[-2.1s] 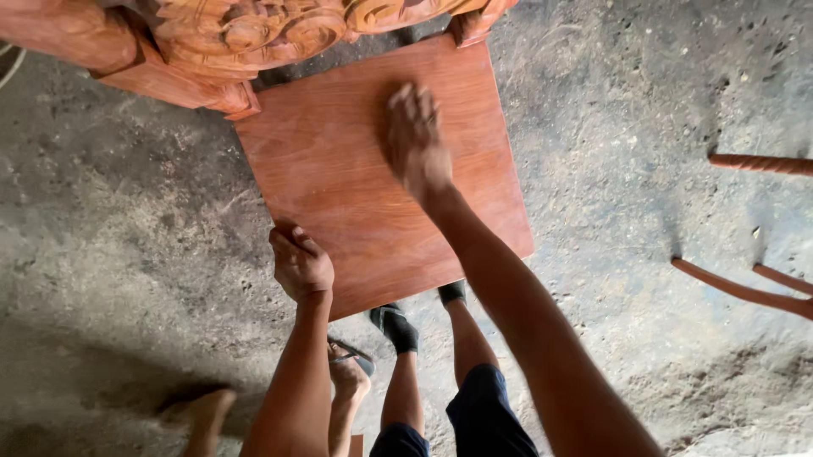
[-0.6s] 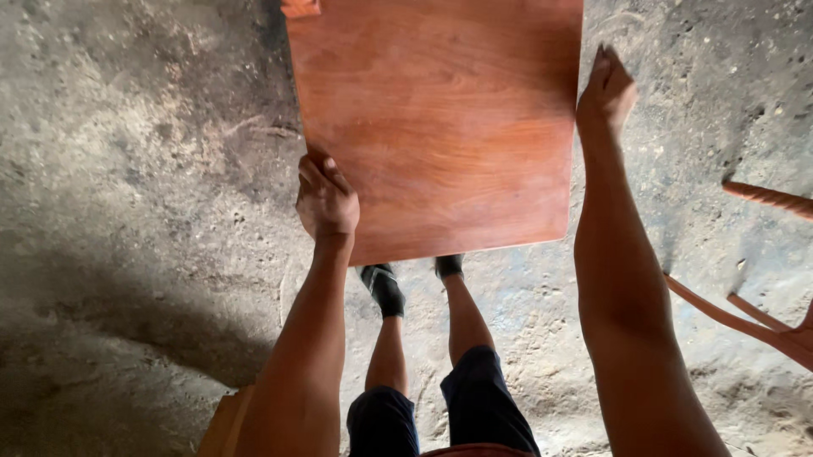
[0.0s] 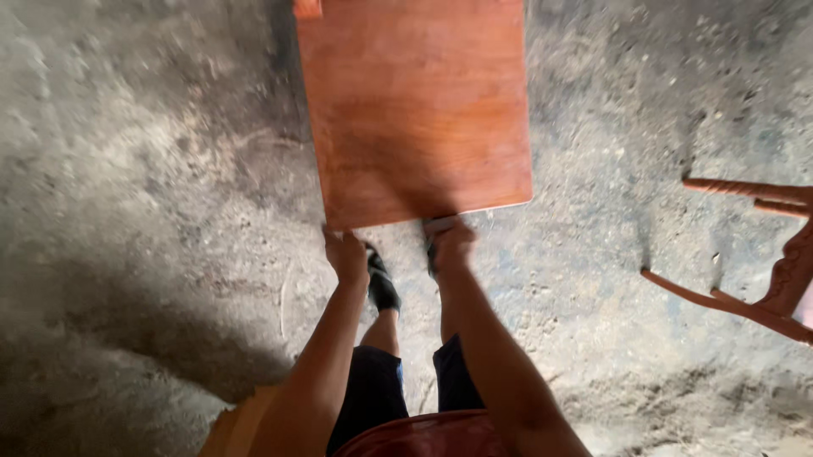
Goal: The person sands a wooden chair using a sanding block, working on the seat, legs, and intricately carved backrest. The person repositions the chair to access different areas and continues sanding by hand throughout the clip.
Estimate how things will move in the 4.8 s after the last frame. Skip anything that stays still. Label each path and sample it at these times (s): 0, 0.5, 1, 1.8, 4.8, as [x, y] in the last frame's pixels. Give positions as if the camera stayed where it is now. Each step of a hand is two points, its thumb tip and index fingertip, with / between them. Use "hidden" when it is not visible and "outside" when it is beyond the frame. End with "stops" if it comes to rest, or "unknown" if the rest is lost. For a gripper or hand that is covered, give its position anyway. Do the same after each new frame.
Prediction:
orange wooden chair with carved backrest: [413, 63] [413, 63] [409, 4] outside hidden
dark square sanding pad: [441, 227] [479, 231] outside outside outside
left hand: [350, 224]/[343, 217] [361, 175]/[349, 169] unknown
right hand: [459, 218]/[448, 220] [492, 220]/[484, 226] outside outside outside

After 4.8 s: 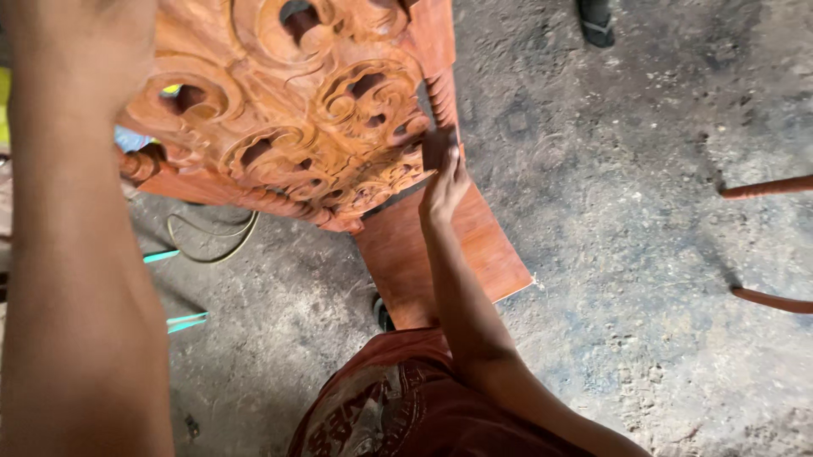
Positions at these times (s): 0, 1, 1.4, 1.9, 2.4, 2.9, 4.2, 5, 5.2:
orange wooden chair with carved backrest: hidden [330, 245] [303, 258] [291, 256] [277, 255] [317, 273] [294, 250] [319, 245] [329, 239]
dark square sanding pad: [438, 147] [457, 303] [428, 394] [383, 412] [378, 392] [404, 414] [371, 393] [398, 408] [434, 415]
right hand: [457, 152]/[449, 149] [471, 306]/[468, 295] [444, 400]/[450, 386] [384, 405]/[404, 397] [384, 385]/[398, 377] [392, 395]/[406, 386] [371, 388]/[387, 379] [401, 403]/[415, 392] [437, 411]/[450, 400]

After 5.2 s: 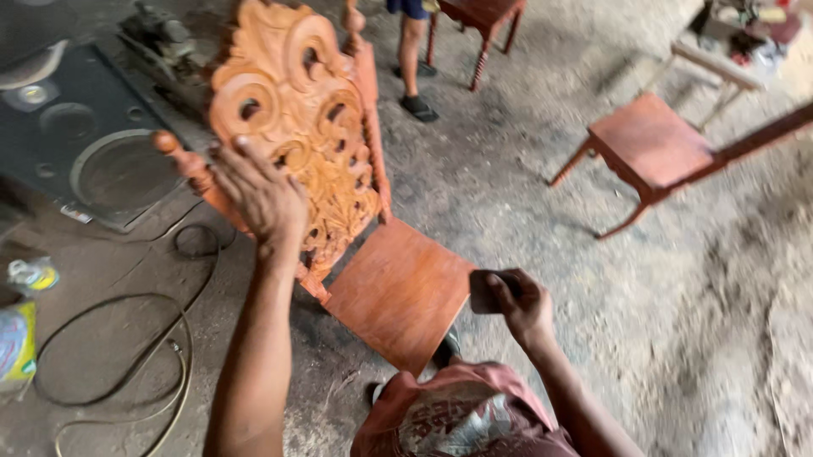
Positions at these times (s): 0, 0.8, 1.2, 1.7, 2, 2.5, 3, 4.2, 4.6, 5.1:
orange wooden chair with carved backrest: [346, 213] [321, 234] [329, 212] [302, 197] [292, 193] [279, 195] [275, 195] [296, 172] [280, 163] [183, 200]
dark square sanding pad: [490, 291] [451, 300] [447, 292] [437, 290] [396, 302] [344, 297] [340, 283] [353, 84] [347, 90] hidden
left hand: [290, 170]/[235, 136] [288, 138]/[216, 113] [271, 152]/[201, 117] [250, 31]/outside [285, 28]/outside [271, 49]/outside [241, 78]/outside [320, 21]/outside [307, 14]/outside [213, 74]/[211, 71]
right hand: [492, 278]/[493, 275] [448, 291]/[450, 284] [443, 285]/[446, 281] [444, 282]/[441, 282] [406, 292]/[405, 293] [346, 286]/[358, 291] [344, 270]/[353, 273] [357, 91]/[362, 71] [354, 92]/[358, 81] [150, 41]/[138, 24]

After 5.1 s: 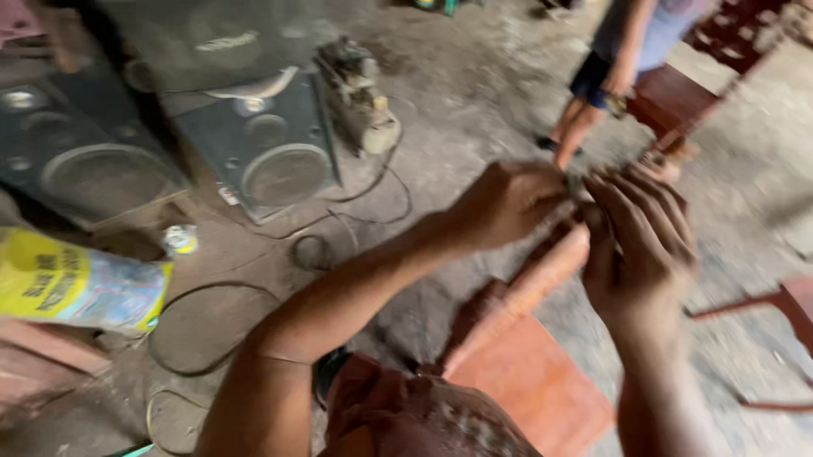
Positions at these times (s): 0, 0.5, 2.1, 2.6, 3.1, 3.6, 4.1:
orange wooden chair with carved backrest: [508, 324] [504, 314] [521, 348] [539, 339] [556, 332] [573, 324] [566, 324]
dark square sanding pad: hidden hidden [554, 302] [569, 237] [553, 252] [559, 265] [559, 227]
left hand: [572, 200]/[565, 192] [488, 248]/[510, 220] [638, 220]/[659, 183] unknown
right hand: [592, 195]/[588, 177] [667, 404]/[671, 388] [563, 305]/[557, 293] [586, 249]/[591, 234] [554, 254]/[563, 240] [563, 263]/[559, 254] [581, 225]/[579, 219]

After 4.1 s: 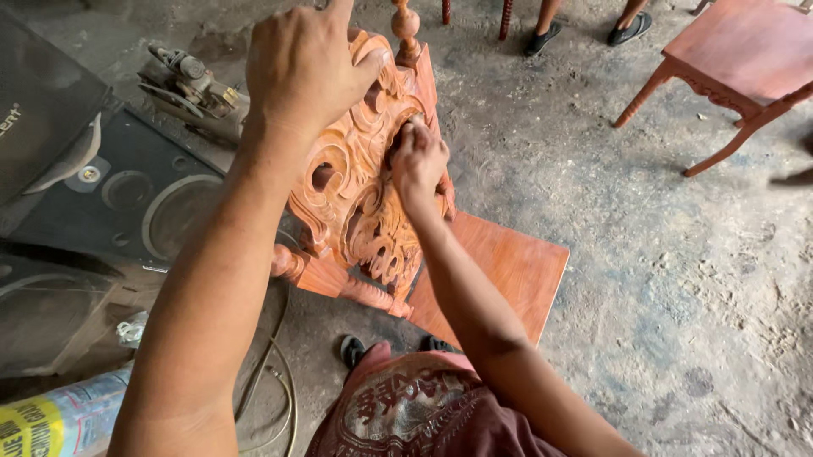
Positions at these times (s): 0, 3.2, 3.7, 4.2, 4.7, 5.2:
orange wooden chair with carved backrest: [396, 235] hidden hidden [402, 200] [415, 208] [415, 209]
dark square sanding pad: [400, 140] [398, 187] [403, 183] [354, 201] [367, 239] [347, 216]
right hand: [414, 126]/[416, 121] [405, 181]/[404, 179] [402, 190]/[398, 177] [369, 206]/[362, 195] [397, 213]/[390, 223] [361, 211]/[350, 216]

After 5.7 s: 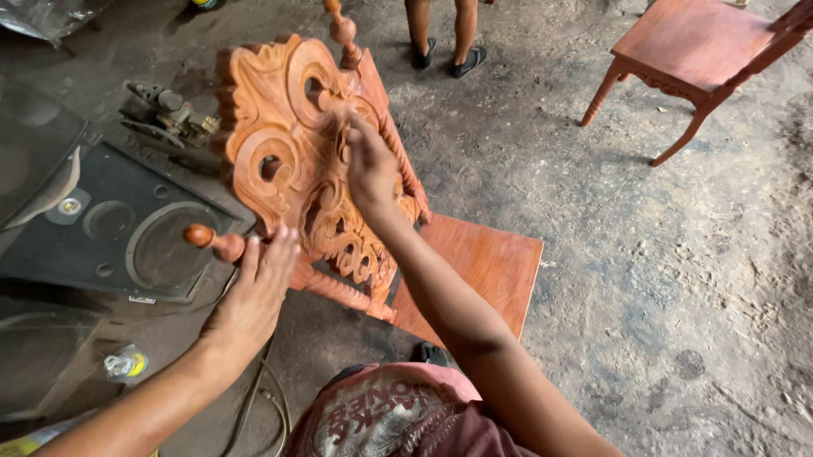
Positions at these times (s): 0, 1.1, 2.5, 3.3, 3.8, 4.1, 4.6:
orange wooden chair with carved backrest: [375, 228] [360, 255] [384, 216] [387, 220] [371, 213] [367, 216] [362, 216]
dark square sanding pad: [348, 133] [311, 224] [371, 237] [361, 258] [380, 234] [359, 259] [373, 232]
left hand: [274, 297]/[293, 244] [301, 129]/[215, 62] [276, 150]/[215, 113] [278, 157]/[203, 120] [275, 146]/[221, 109] [273, 145]/[246, 131] [275, 151]/[244, 129]
right hand: [351, 132]/[349, 111] [315, 242]/[319, 226] [369, 231]/[369, 237] [358, 248]/[351, 243] [371, 231]/[365, 226] [362, 245]/[352, 237] [378, 232]/[371, 232]

